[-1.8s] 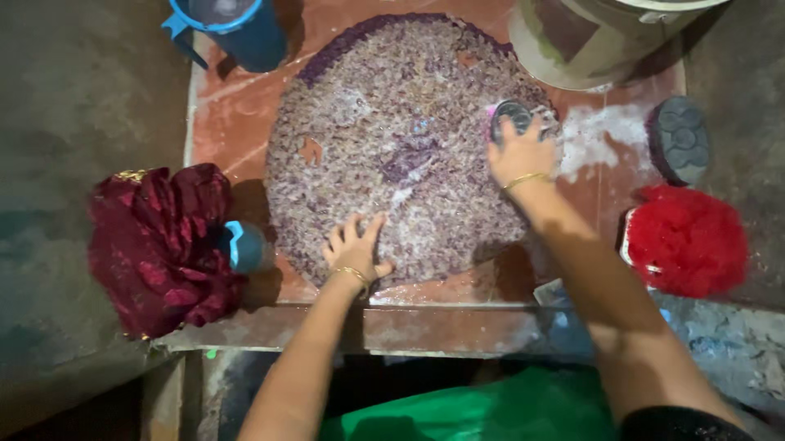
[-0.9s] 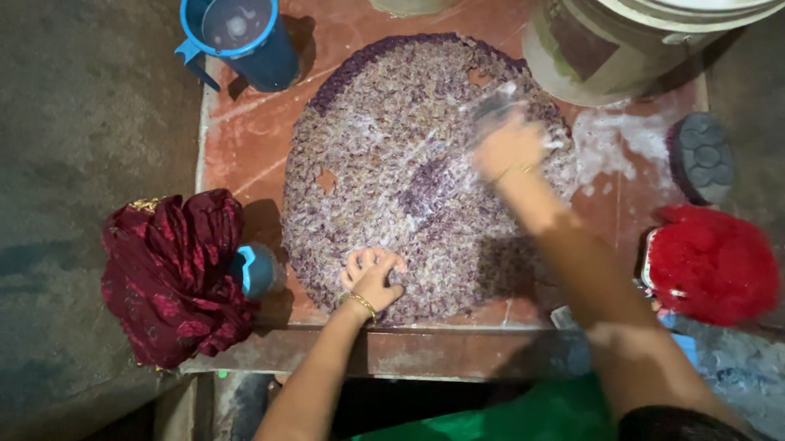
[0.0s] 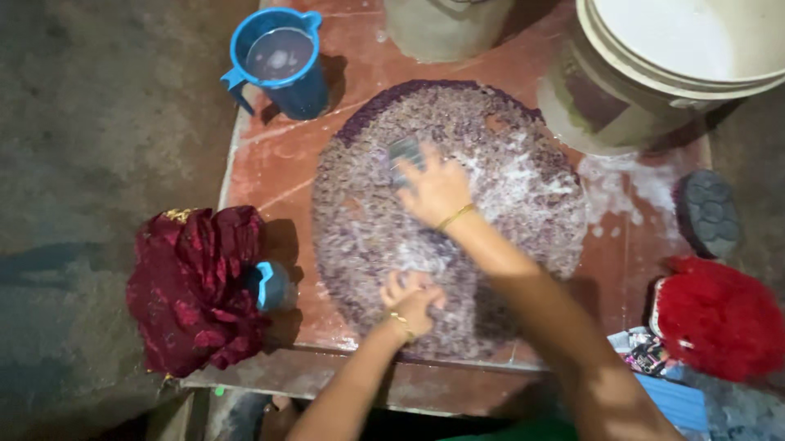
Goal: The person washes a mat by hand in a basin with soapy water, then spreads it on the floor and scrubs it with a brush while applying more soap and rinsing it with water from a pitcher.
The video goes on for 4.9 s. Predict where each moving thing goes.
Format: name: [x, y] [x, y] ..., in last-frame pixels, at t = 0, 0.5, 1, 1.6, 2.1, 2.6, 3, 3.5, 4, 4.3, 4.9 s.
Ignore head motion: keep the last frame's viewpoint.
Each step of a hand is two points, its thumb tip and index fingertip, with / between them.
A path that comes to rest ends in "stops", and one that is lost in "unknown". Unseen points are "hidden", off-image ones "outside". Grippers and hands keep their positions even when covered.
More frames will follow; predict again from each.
gray oval scrub brush with pink bristles: [408, 163] [499, 178] [405, 209] [344, 200] [393, 150] [491, 176] [533, 178] stops
small blue soap piece: hidden hidden hidden hidden hidden hidden hidden hidden [604, 320] [626, 326] [634, 336]
left hand: [424, 325]/[438, 310] [361, 282]/[295, 258] [367, 301]/[319, 260] [367, 297]/[328, 259] [365, 296]/[326, 260] [369, 294]/[330, 255] [371, 284]/[333, 243] stops
right hand: [417, 194]/[417, 160] [483, 205]/[494, 195] [405, 213]/[415, 184] [348, 196]/[362, 169] [383, 178]/[400, 148] [473, 200]/[476, 174] [590, 321]/[601, 319] [574, 341]/[584, 329] [608, 302]/[593, 305] [604, 343]/[631, 336] [643, 430]/[658, 368]

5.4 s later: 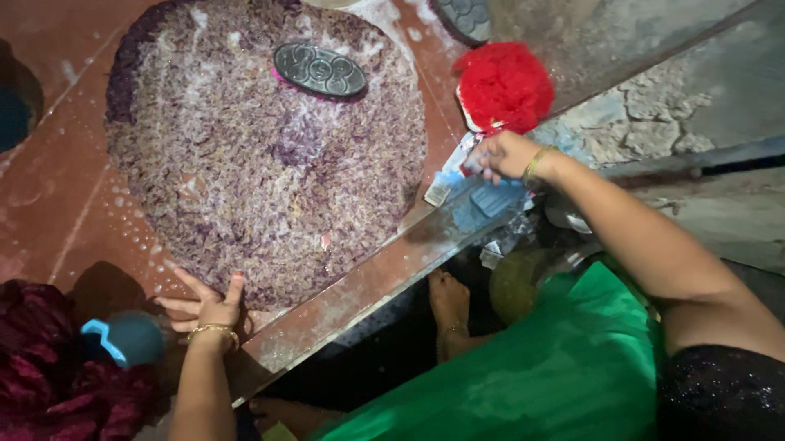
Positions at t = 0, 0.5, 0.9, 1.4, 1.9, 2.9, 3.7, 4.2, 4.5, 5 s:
gray oval scrub brush with pink bristles: [319, 71] [319, 71] [319, 71] [319, 71] [319, 71] [319, 71] [283, 138] [175, 221] [137, 113] [154, 143]
small blue soap piece: [480, 160] [446, 170] [363, 191] [247, 221] [111, 255] [221, 257] hidden hidden hidden hidden
left hand: [244, 275]/[173, 270] [246, 283]/[170, 278] [247, 278]/[169, 271] [246, 296]/[159, 294] [247, 296]/[164, 291] [241, 293]/[166, 292] [237, 294]/[166, 292] [233, 289]/[165, 289] [232, 289]/[160, 292] [236, 294]/[161, 296]
right hand: [476, 164]/[471, 173] [441, 155]/[436, 164] [468, 206]/[466, 197] [452, 198]/[452, 193] [152, 280]/[122, 251] [244, 257]/[216, 237] [266, 170]/[245, 136] [168, 236]/[144, 232] [140, 179]/[117, 158] [147, 175]/[148, 128]

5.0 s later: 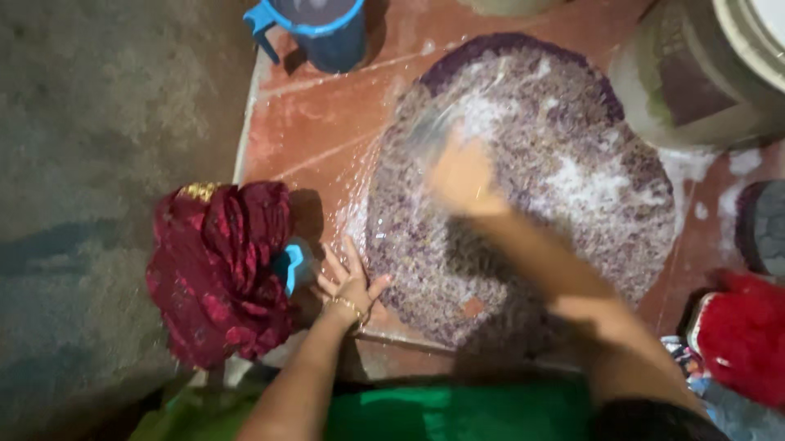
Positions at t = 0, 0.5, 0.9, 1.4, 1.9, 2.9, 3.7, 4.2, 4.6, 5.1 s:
round purple and beige mat: [518, 196] [518, 196] [518, 196] [538, 215] [525, 215] [501, 239] [492, 231] [495, 243] [494, 240] [492, 237]
gray oval scrub brush with pink bristles: [435, 135] [436, 230] [467, 227] [470, 260] [435, 269] [374, 286] [496, 114] [468, 131] [569, 137] [578, 146]
left hand: [390, 283]/[346, 238] [389, 285]/[344, 241] [389, 282]/[347, 238] [408, 297]/[407, 278] [389, 214]/[362, 196] [329, 334]/[326, 315] [338, 265]/[330, 243] [329, 278]/[333, 247] [326, 285]/[333, 250] [331, 269]/[329, 248]
right hand: [427, 163]/[456, 133] [447, 235]/[469, 205] [494, 233]/[497, 203] [482, 292]/[479, 261] [450, 288]/[433, 259] [400, 282]/[365, 257] [458, 151]/[464, 124] [450, 150]/[485, 131] [523, 149]/[556, 124] [560, 148]/[608, 142]

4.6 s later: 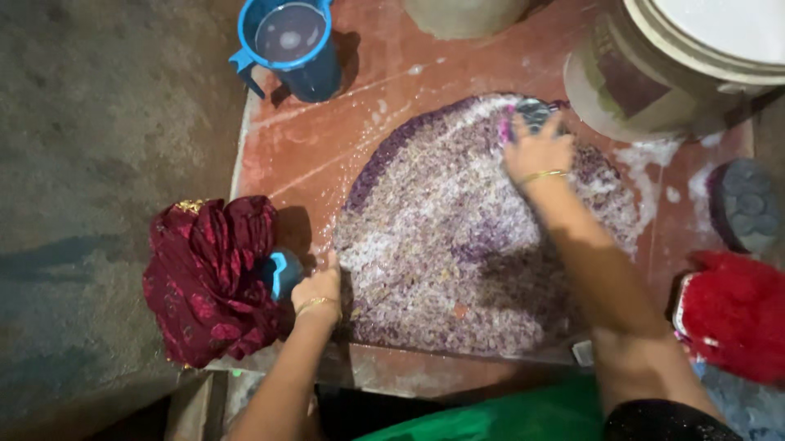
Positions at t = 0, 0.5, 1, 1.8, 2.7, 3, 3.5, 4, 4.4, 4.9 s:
round purple and beige mat: [483, 230] [484, 229] [486, 229] [487, 236] [486, 215] [488, 170] [506, 156] [505, 161] [511, 162] [498, 173]
gray oval scrub brush with pink bristles: [530, 120] [536, 125] [499, 119] [409, 141] [454, 262] [475, 146] [511, 210] [502, 227] [634, 213] [587, 237]
left hand: [326, 284]/[331, 252] [331, 270]/[329, 252] [336, 263]/[329, 260] [336, 270]/[330, 258] [332, 203]/[326, 181] [440, 273]/[403, 225] [436, 280]/[397, 214] [432, 293]/[403, 221] [439, 277]/[443, 237] [400, 255]/[400, 253]
right hand: [491, 137]/[518, 111] [521, 130]/[566, 120] [491, 129]/[513, 124] [412, 171]/[412, 165] [465, 271]/[453, 243] [459, 175]/[459, 144] [519, 242]/[527, 210] [490, 265]/[502, 246] [589, 234]/[609, 206] [564, 262]/[579, 235]

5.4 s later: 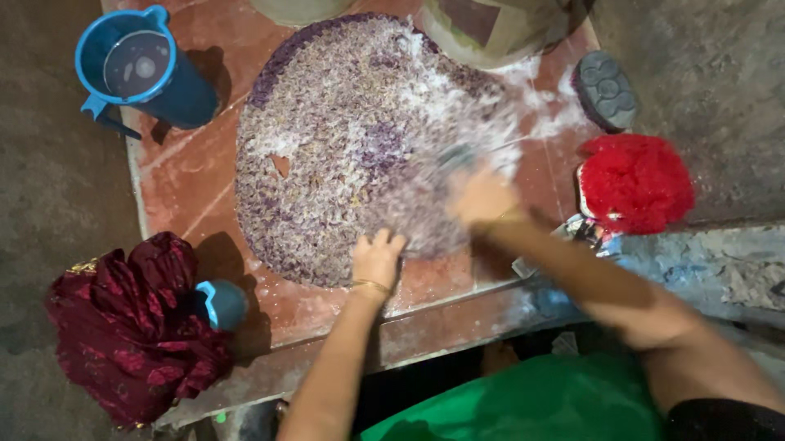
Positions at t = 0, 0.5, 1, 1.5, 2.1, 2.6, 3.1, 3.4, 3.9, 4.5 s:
round purple and beige mat: [373, 149] [349, 168] [347, 170] [339, 186] [338, 178] [340, 178] [340, 180] [341, 176] [344, 177] [353, 200]
gray oval scrub brush with pink bristles: [459, 165] [404, 218] [387, 262] [356, 259] [414, 134] [403, 112] [447, 130] [370, 263] [354, 243] [341, 139]
left hand: [393, 250]/[404, 241] [377, 295]/[350, 236] [367, 272]/[340, 252] [345, 282]/[326, 295] [357, 280]/[301, 229] [356, 279]/[302, 225] [355, 273]/[302, 221] [354, 273]/[301, 219] [348, 259]/[299, 222] [341, 297]/[318, 292]
right hand: [442, 212]/[449, 186] [413, 256]/[400, 225] [424, 254]/[412, 225] [389, 261]/[359, 242] [411, 159]/[423, 153] [394, 136]/[392, 110] [449, 156]/[428, 127] [393, 272]/[365, 254] [383, 252]/[352, 236] [339, 158]/[331, 145]

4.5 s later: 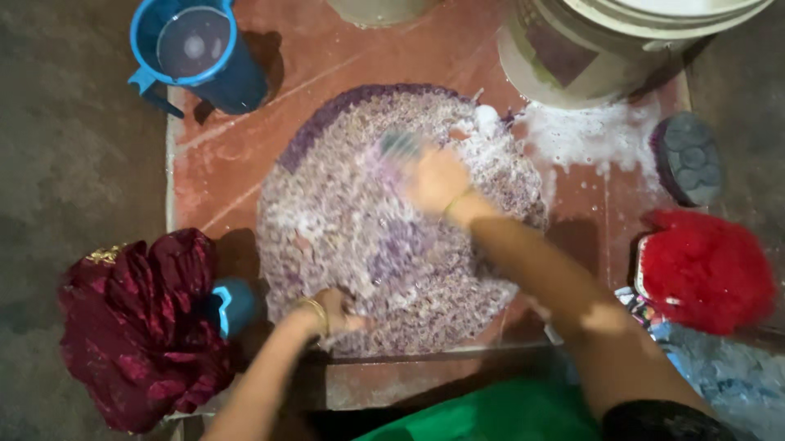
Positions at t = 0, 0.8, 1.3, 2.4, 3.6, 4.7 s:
round purple and beige mat: [400, 223] [411, 203] [387, 45] [453, 216] [439, 196] [439, 196]
gray oval scrub brush with pink bristles: [399, 157] [482, 76] hidden [631, 242] [609, 239] [609, 239]
blue plastic pitcher: [199, 53] [199, 53] [199, 53] [199, 53] [199, 53] [298, 120]
left hand: [371, 322]/[346, 309] [305, 111]/[284, 92] [187, 114]/[169, 75] [438, 333]/[456, 325] [394, 317]/[354, 259] [256, 112]/[248, 110]
right hand: [392, 177]/[385, 161] [499, 121]/[479, 78] unknown

